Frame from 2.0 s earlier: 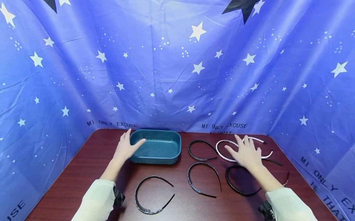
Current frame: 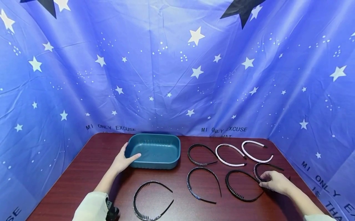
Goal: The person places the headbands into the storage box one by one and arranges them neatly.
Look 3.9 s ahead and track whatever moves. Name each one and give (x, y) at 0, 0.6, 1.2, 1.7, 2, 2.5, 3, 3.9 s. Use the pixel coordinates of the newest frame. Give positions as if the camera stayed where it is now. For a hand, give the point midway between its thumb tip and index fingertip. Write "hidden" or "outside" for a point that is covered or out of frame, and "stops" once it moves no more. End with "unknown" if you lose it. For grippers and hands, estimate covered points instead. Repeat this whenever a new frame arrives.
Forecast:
black headband with pink decoration: (270, 176) (270, 176) (270, 176) (270, 175) (271, 174) (268, 168) (256, 162) (233, 156)
right hand: (264, 183) (263, 182) (263, 182) (263, 181) (264, 178) (261, 174) (249, 168) (227, 161)

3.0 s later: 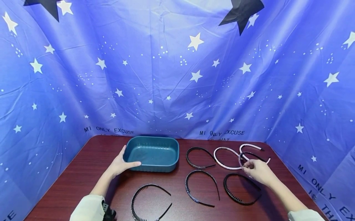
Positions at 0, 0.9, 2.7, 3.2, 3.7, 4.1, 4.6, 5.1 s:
black headband with pink decoration: (254, 164) (231, 158) (188, 149) (180, 149) (177, 149) (173, 150) (168, 150) (163, 152)
right hand: (247, 170) (225, 164) (181, 158) (177, 159) (176, 160) (174, 161) (170, 162) (166, 164)

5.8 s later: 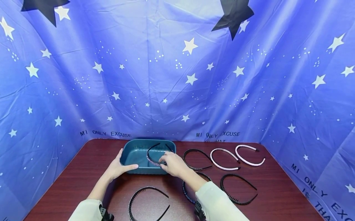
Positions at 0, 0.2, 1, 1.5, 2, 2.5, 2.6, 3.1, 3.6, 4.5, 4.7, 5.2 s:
right hand: (162, 165) (162, 165) (161, 165) (161, 165) (161, 165) (161, 163) (161, 163) (165, 161) (171, 160) (188, 165) (192, 166) (204, 168)

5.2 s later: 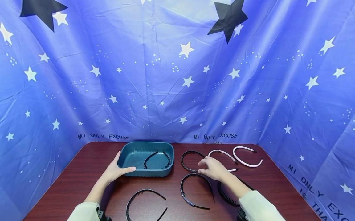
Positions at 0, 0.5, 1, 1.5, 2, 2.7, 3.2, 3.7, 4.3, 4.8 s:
right hand: (202, 170) (216, 173) (224, 175) (227, 178) (228, 180) (228, 180) (226, 180) (226, 180) (226, 178) (225, 176)

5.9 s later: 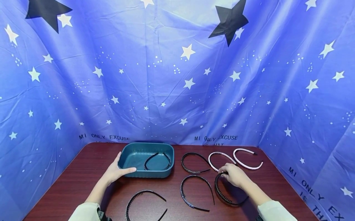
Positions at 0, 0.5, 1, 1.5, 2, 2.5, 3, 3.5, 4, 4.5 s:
black toothed headband: (232, 188) (230, 187) (228, 185) (224, 181) (219, 177) (214, 176) (209, 175) (204, 174) (199, 172) (194, 169)
right hand: (223, 175) (221, 173) (219, 171) (216, 168) (212, 164) (210, 162) (210, 161) (209, 160) (206, 159) (202, 158)

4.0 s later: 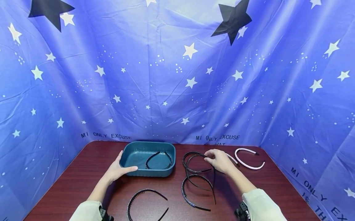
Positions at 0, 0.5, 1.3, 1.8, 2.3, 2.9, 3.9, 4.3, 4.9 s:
black toothed headband: (200, 171) (196, 169) (189, 164) (184, 161) (179, 159) (173, 154) (167, 150) (163, 153) (161, 154)
right hand: (207, 158) (204, 157) (199, 154) (195, 151) (191, 149) (185, 145) (179, 142) (176, 145) (174, 147)

